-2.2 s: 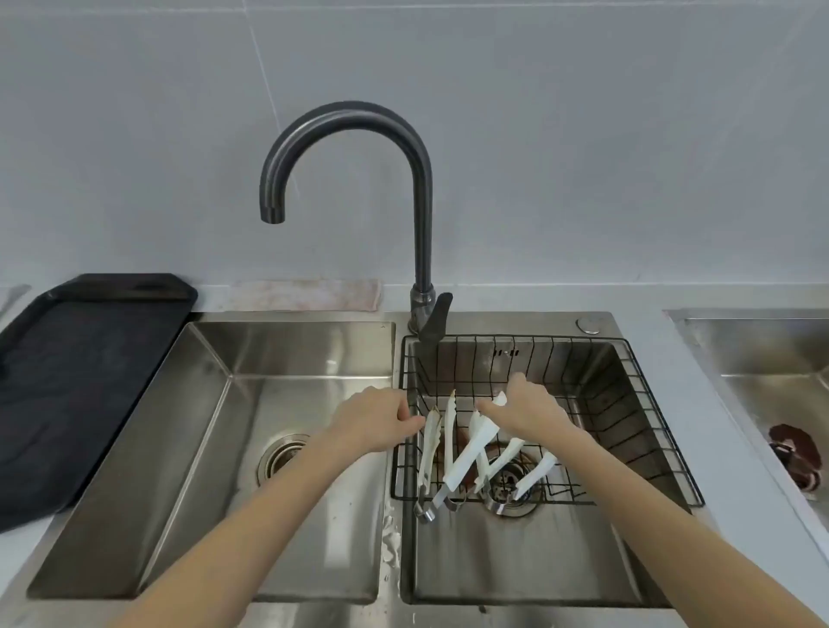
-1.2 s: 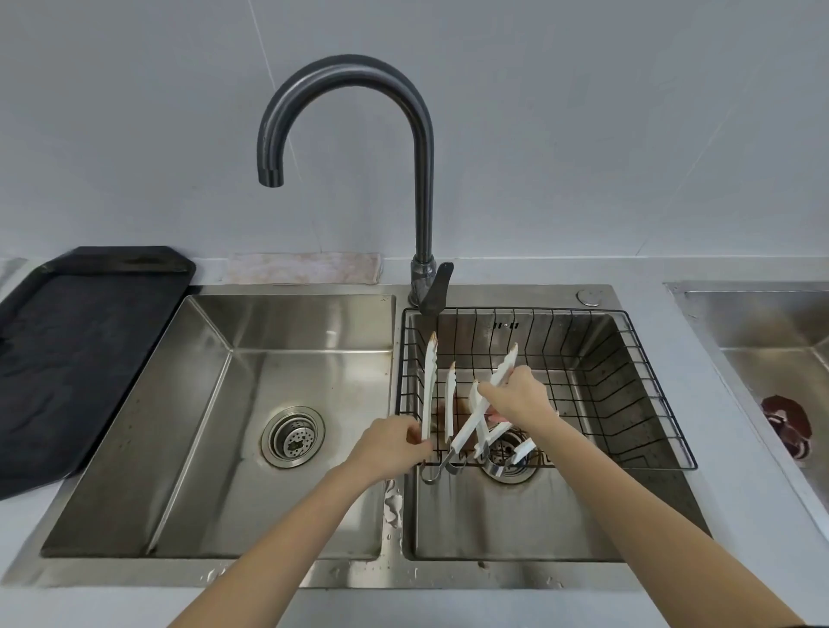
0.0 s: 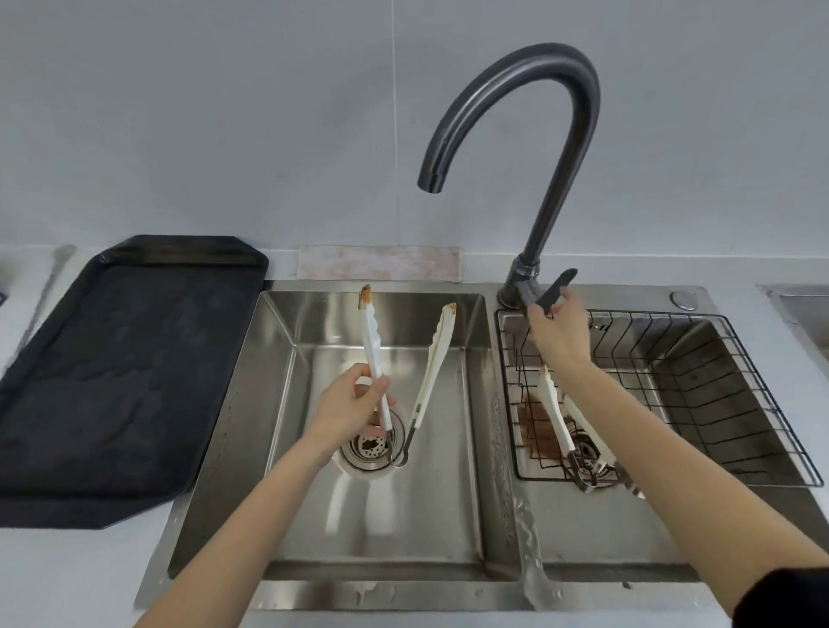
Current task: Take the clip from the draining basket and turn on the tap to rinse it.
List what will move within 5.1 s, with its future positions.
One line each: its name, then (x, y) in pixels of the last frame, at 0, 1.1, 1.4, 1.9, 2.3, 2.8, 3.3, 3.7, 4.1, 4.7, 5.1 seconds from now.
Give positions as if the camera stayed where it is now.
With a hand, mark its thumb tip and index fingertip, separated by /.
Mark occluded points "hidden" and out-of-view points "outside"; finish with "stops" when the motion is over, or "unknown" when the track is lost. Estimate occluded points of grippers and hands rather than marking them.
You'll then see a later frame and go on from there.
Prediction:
white tongs: (405, 375) (410, 393) (387, 388) (367, 382) (362, 389) (383, 386) (419, 374) (434, 364) (423, 375) (433, 378) (441, 389)
left hand: (387, 375)/(387, 382) (388, 393)/(392, 401) (368, 388)/(372, 396) (351, 381)/(348, 384) (344, 386)/(345, 394) (362, 390)/(379, 396) (405, 384)/(423, 392) (425, 383)/(439, 385) (396, 355)/(407, 359) (425, 342)/(429, 348) (420, 305)/(424, 310)
right hand: (530, 305)/(558, 287) (551, 298)/(578, 286) (441, 355)/(440, 360) (405, 346)/(389, 353) (395, 335)/(382, 346) (405, 318)/(396, 324) (427, 329)/(419, 331) (429, 333)/(429, 327) (445, 369)/(434, 373) (443, 393)/(426, 394) (444, 393)/(437, 403)

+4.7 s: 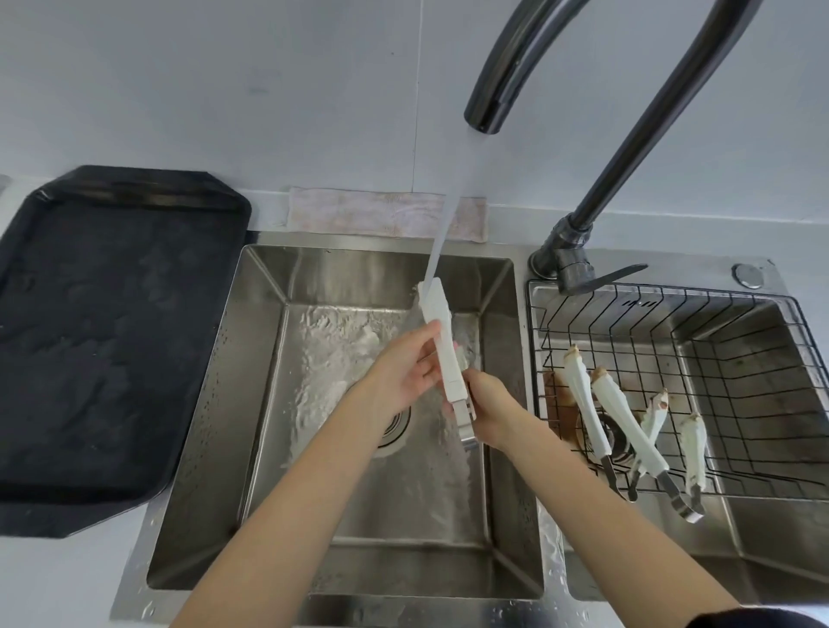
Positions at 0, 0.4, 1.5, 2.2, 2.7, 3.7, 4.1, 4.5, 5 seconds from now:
white tongs: (451, 363) (459, 376) (432, 310) (466, 321) (430, 381) (424, 434) stops
left hand: (444, 322)/(449, 328) (440, 275)/(446, 283) (420, 321)/(426, 308) (434, 322)/(433, 301) (410, 378)/(406, 344) (411, 432)/(410, 412) (420, 410)/(398, 379) (463, 409)/(445, 352) (602, 426)/(582, 366)
right hand: (460, 377)/(441, 377) (461, 377)/(451, 384) (430, 286)/(444, 255) (486, 304)/(498, 286) (455, 364)/(459, 356) (448, 413)/(454, 401) (442, 396)/(460, 380) (495, 387)/(504, 346) (658, 417)/(657, 377)

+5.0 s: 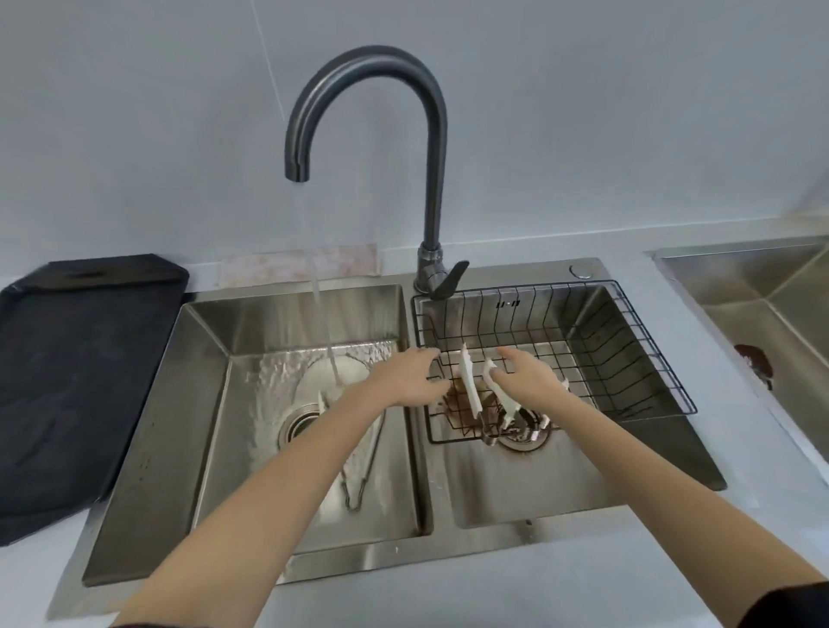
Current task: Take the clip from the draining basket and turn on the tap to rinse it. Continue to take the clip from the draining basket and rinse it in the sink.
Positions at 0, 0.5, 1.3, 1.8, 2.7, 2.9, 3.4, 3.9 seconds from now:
white tongs: (528, 403) (524, 405) (492, 374) (384, 393) (278, 357) (278, 357) (293, 378) (309, 377)
left hand: (453, 379)/(443, 344) (525, 397)/(500, 383) (480, 357)/(468, 360) (352, 377)/(353, 390) (253, 331)/(256, 333) (251, 332)/(255, 340) (265, 372)/(287, 377) (285, 375)/(308, 381)
right hand: (493, 365)/(499, 342) (547, 392)/(556, 378) (516, 362)/(530, 331) (417, 344)/(410, 346) (321, 344)/(310, 343) (326, 326)/(313, 336) (322, 298)/(308, 309) (308, 298)/(305, 301)

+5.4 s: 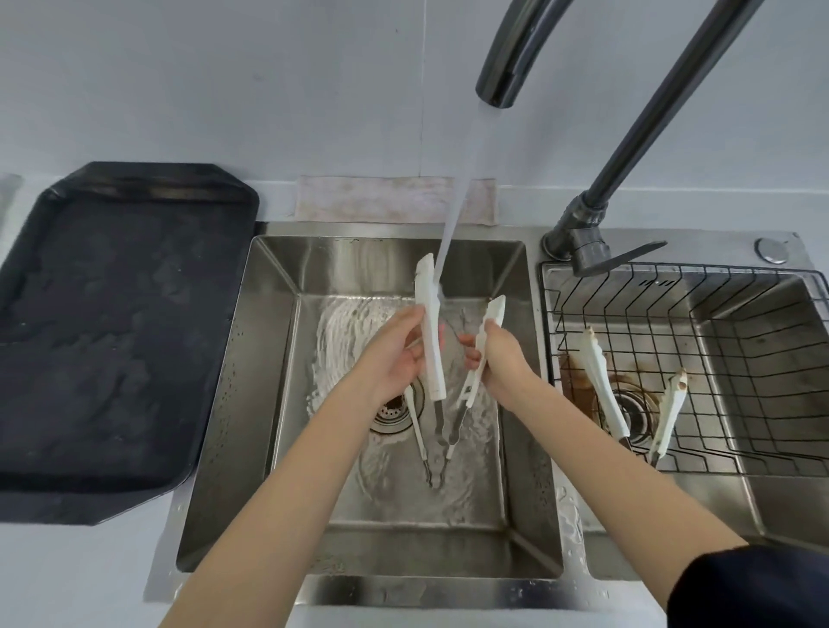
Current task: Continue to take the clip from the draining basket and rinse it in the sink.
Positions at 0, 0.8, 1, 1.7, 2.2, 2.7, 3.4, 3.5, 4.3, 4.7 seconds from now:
white tongs: (455, 350) (468, 353) (469, 349) (447, 425) (439, 452) (434, 449) stops
left hand: (429, 308)/(434, 309) (457, 254)/(456, 254) (441, 246)/(451, 263) (425, 405)/(419, 389) (412, 420)/(405, 401) (412, 421)/(411, 408) (427, 403)/(419, 383) (437, 397)/(425, 368) (622, 402)/(598, 349) (640, 412)/(612, 365)
right hand: (485, 326)/(472, 330) (475, 332)/(461, 340) (490, 318)/(472, 322) (477, 380)/(475, 387) (469, 412)/(465, 420) (471, 417)/(469, 415) (462, 399)/(473, 378) (472, 395)/(483, 366) (668, 403)/(667, 375) (663, 406)/(669, 389)

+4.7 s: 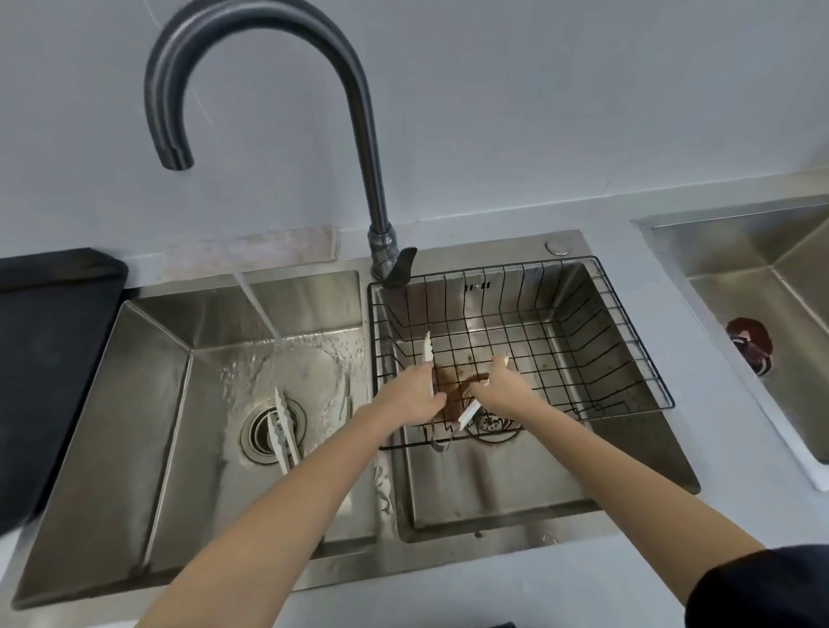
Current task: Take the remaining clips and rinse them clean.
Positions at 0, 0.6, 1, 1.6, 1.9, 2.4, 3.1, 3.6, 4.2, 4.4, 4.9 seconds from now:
white tongs: (455, 391) (446, 361) (381, 387) (264, 395) (237, 372) (231, 375) (231, 392) (229, 389) (253, 383) (264, 378) (293, 361)
left hand: (444, 391)/(430, 357) (429, 370)/(416, 338) (343, 363)/(340, 368) (220, 373)/(223, 380) (189, 350)/(191, 357) (185, 343)/(189, 355) (192, 373)/(195, 389) (197, 388)/(212, 395) (216, 368)/(221, 361) (233, 366)/(251, 367) (281, 365)/(303, 373)
right hand: (474, 385)/(491, 371) (466, 361)/(498, 338) (399, 382)/(421, 344) (284, 369)/(293, 358) (255, 353)/(258, 347) (266, 324)/(255, 342) (269, 305)/(259, 334) (250, 306)/(221, 309) (288, 319)/(277, 328) (274, 332)/(278, 333) (272, 308)/(272, 306)

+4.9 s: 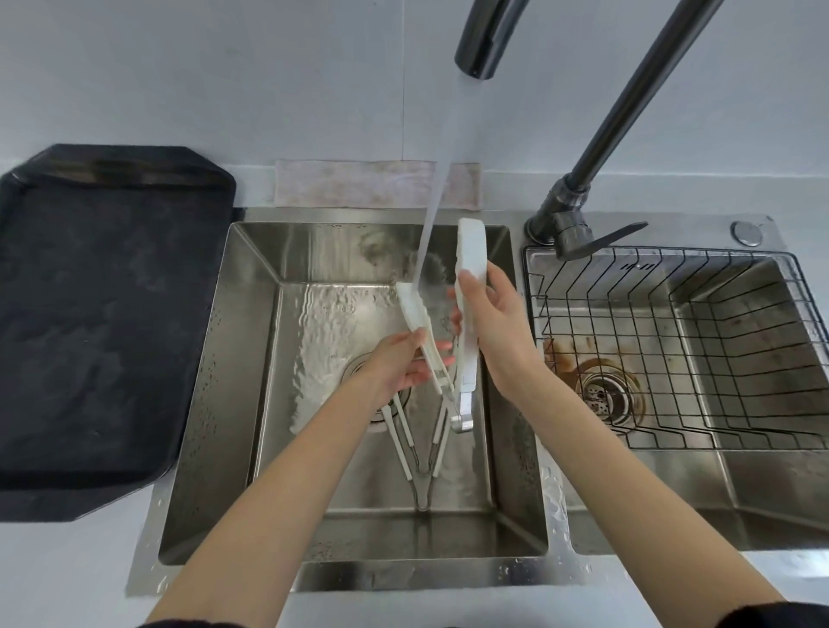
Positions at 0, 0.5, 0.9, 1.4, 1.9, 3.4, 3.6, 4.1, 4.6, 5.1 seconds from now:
white tongs: (422, 414) (422, 414) (422, 414) (422, 414) (422, 414) (422, 414) (422, 414) (422, 414) (417, 387) (415, 385)
white tongs: (418, 444) (418, 444) (418, 444) (418, 444) (418, 444) (418, 444) (418, 444) (418, 444) (418, 403) (415, 400)
white tongs: (449, 331) (449, 340) (446, 341) (450, 333) (453, 337) (423, 445) (421, 434) (421, 418) (419, 414) (416, 412)
left hand: (424, 331)/(439, 340) (419, 326)/(429, 336) (430, 304)/(421, 311) (432, 250)/(445, 281) (424, 233)/(436, 253) (396, 418)/(389, 410) (393, 411)/(390, 398) (395, 407)/(390, 384) (401, 387)/(385, 384) (406, 388)/(375, 387)
right hand: (459, 274)/(452, 269) (476, 295)/(473, 289) (470, 327)/(447, 336) (456, 333)/(440, 345) (469, 325)/(446, 348) (459, 403)/(455, 416) (461, 394)/(457, 401) (458, 387)/(456, 390) (432, 388)/(466, 384) (424, 389)/(459, 376)

